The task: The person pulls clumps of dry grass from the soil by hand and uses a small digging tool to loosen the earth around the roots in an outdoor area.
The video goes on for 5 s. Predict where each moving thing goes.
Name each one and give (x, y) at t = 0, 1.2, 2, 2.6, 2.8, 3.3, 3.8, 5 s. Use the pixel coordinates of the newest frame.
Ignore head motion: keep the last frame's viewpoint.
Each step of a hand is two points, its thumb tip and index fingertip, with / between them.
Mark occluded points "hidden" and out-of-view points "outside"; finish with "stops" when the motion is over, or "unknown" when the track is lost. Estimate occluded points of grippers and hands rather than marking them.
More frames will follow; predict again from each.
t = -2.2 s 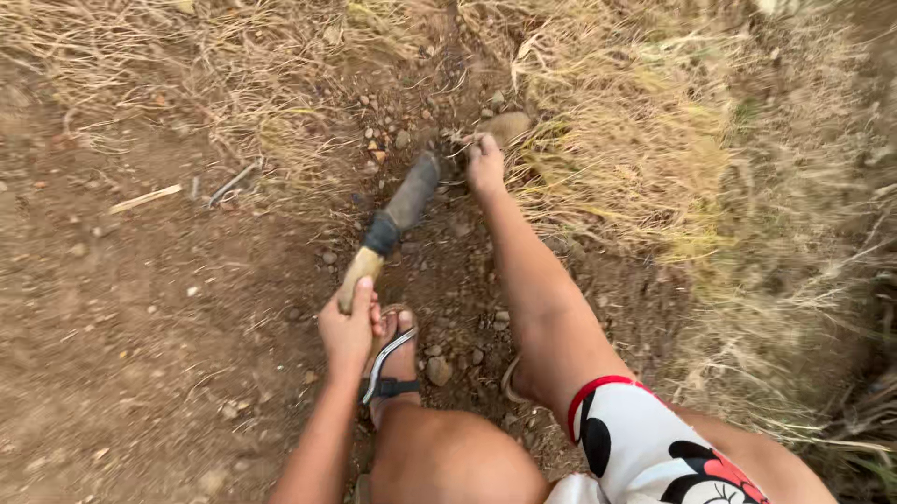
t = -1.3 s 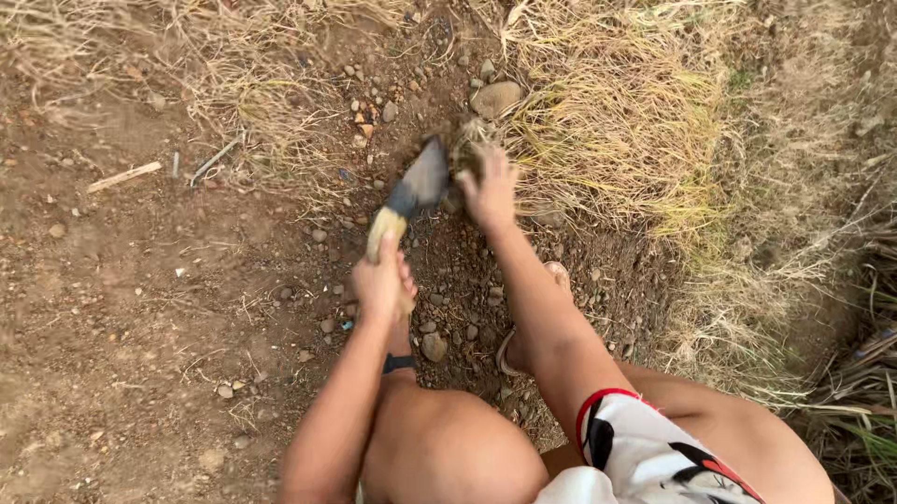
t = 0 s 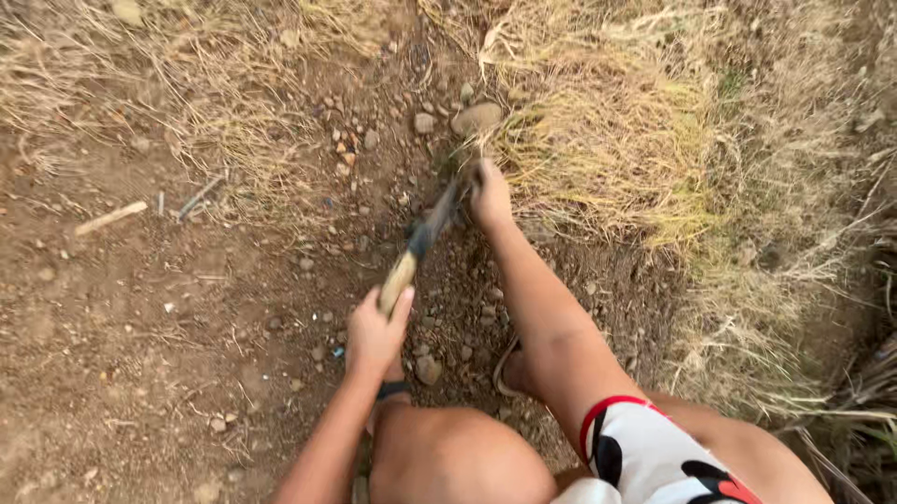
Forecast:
wooden-handled digging knife: (419, 242) (383, 271) (415, 225) (431, 215) (395, 273) (423, 208) (402, 206) (410, 215)
left hand: (403, 281)/(395, 286) (364, 318)/(378, 337) (408, 274)/(410, 286) (415, 270)/(408, 280) (391, 317)/(389, 322) (412, 263)/(393, 267) (389, 254)/(388, 263) (408, 256)/(405, 262)
right hand: (472, 169)/(473, 163) (488, 180)/(483, 160) (491, 181)/(492, 164) (493, 190)/(499, 162) (501, 186)/(505, 160) (471, 171)/(474, 159) (483, 176)/(486, 163) (479, 188)/(477, 170)

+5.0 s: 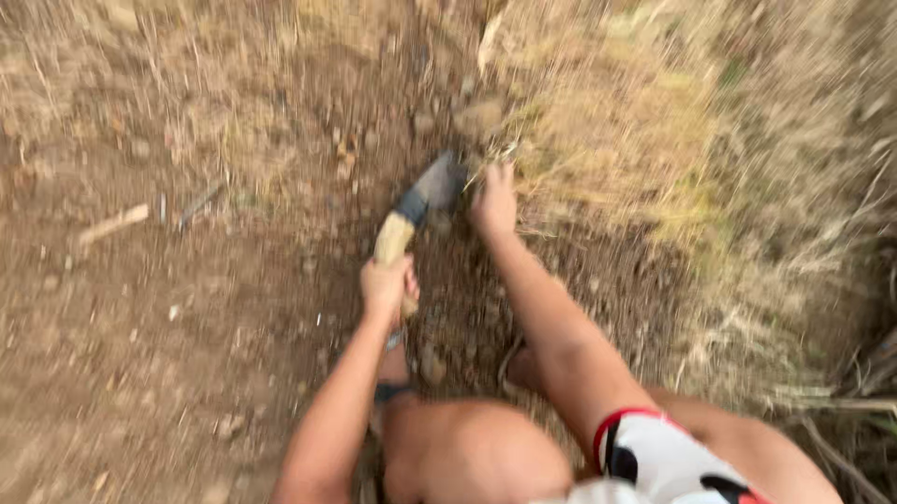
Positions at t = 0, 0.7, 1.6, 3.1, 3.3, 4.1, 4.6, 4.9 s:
wooden-handled digging knife: (411, 209) (442, 200) (412, 220) (375, 310) (403, 250) (415, 216) (401, 204) (331, 303)
left hand: (411, 251)/(408, 257) (420, 257)/(408, 240) (399, 245)/(410, 270) (362, 348)/(371, 361) (392, 299)/(386, 294) (391, 253)/(393, 274) (380, 239)/(390, 259) (309, 340)/(327, 350)
right hand: (480, 178)/(477, 161) (479, 159)/(488, 168) (507, 209)/(504, 194) (476, 191)/(481, 173) (479, 187)/(481, 175) (501, 219)/(500, 204) (478, 181)/(475, 163) (504, 180)/(510, 168)

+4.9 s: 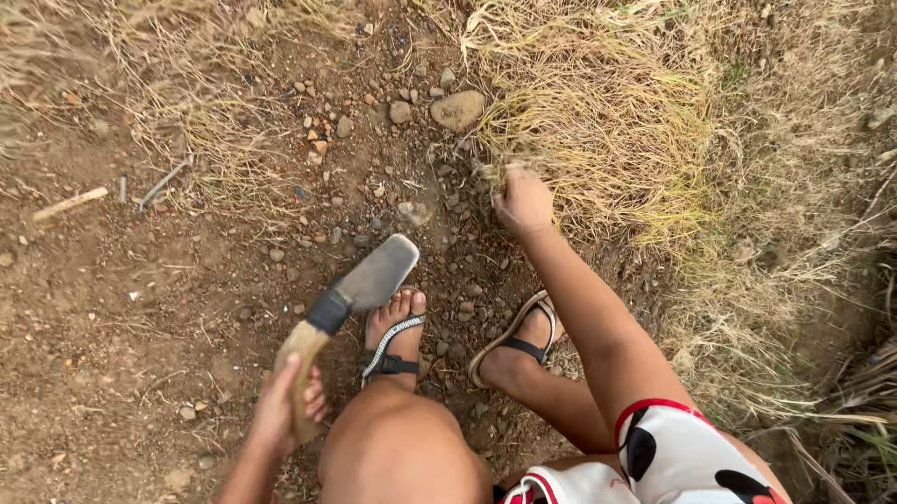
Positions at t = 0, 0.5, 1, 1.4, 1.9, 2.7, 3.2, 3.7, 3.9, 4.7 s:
wooden-handled digging knife: (329, 311) (383, 211) (353, 254) (416, 219) (428, 216) (346, 257) (370, 258) (395, 224) (354, 287) (369, 265)
left hand: (308, 347)/(325, 357) (365, 240)/(373, 263) (344, 300)/(347, 311) (389, 259)/(399, 280) (407, 249)/(415, 269) (326, 304)/(328, 318) (340, 291)/(348, 311) (371, 272)/(364, 278) (344, 328)/(337, 325) (344, 300)/(359, 316)
right hand: (497, 192)/(502, 180) (440, 175)/(440, 149) (546, 205)/(546, 204) (510, 180)/(520, 171) (481, 164)/(486, 146) (569, 210)/(567, 209) (487, 206)/(478, 169) (483, 216)/(484, 196) (507, 208)/(498, 189) (496, 180)/(511, 176)

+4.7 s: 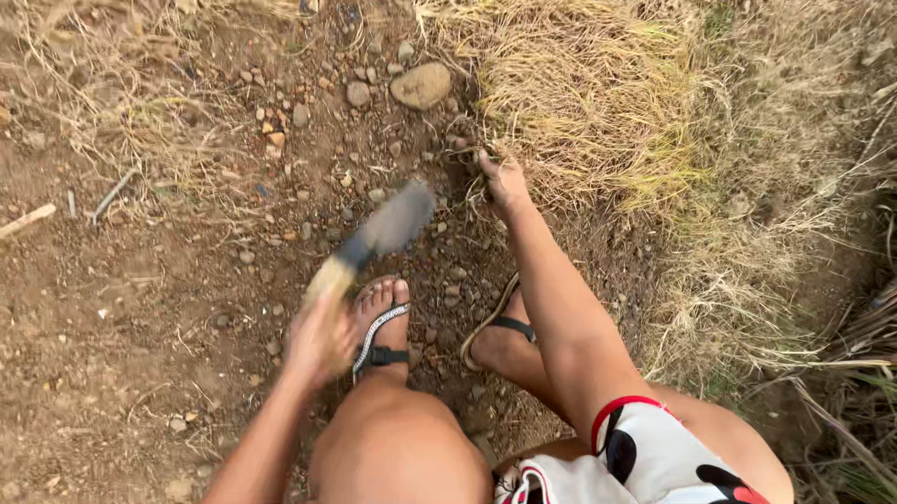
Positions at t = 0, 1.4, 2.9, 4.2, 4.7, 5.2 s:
wooden-handled digging knife: (353, 253) (403, 208) (406, 204) (367, 252) (430, 231) (371, 252)
clump of dry grass: hidden (492, 147) (493, 123) (517, 157) (512, 177) (614, 245)
left hand: (331, 291)/(348, 306) (380, 238)/(393, 262) (393, 235)/(401, 255) (351, 300)/(356, 304) (409, 273)/(395, 279) (337, 292)/(344, 305)
right hand: (479, 153)/(495, 147) (484, 159)/(456, 128) (465, 141)/(475, 119) (513, 171)/(513, 178) (514, 167)/(537, 155) (612, 240)/(614, 234)

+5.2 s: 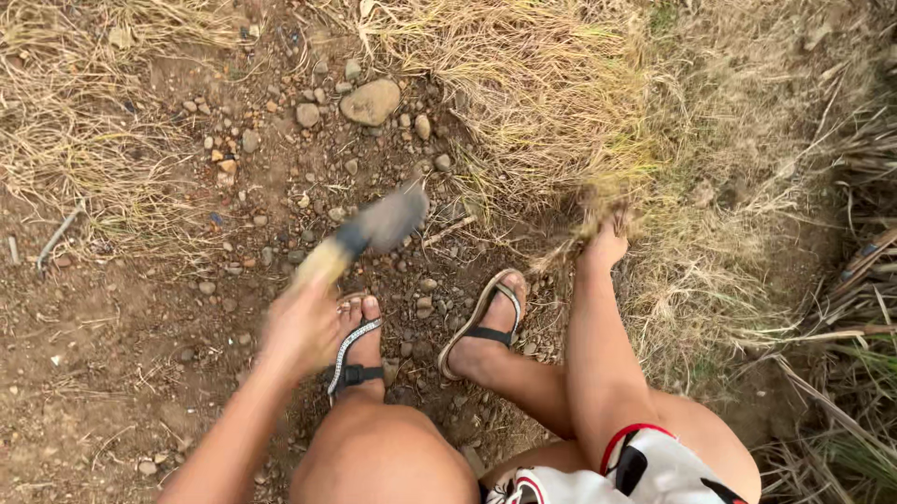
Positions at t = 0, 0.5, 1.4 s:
wooden-handled digging knife: (350, 239) (364, 236) (402, 205)
clump of dry grass: (596, 217) (479, 159) (486, 183)
left hand: (318, 280)/(328, 293) (340, 282)/(347, 285) (373, 251)/(376, 261)
right hand: (593, 212)/(596, 206) (481, 170)/(481, 167) (484, 175)/(489, 179)

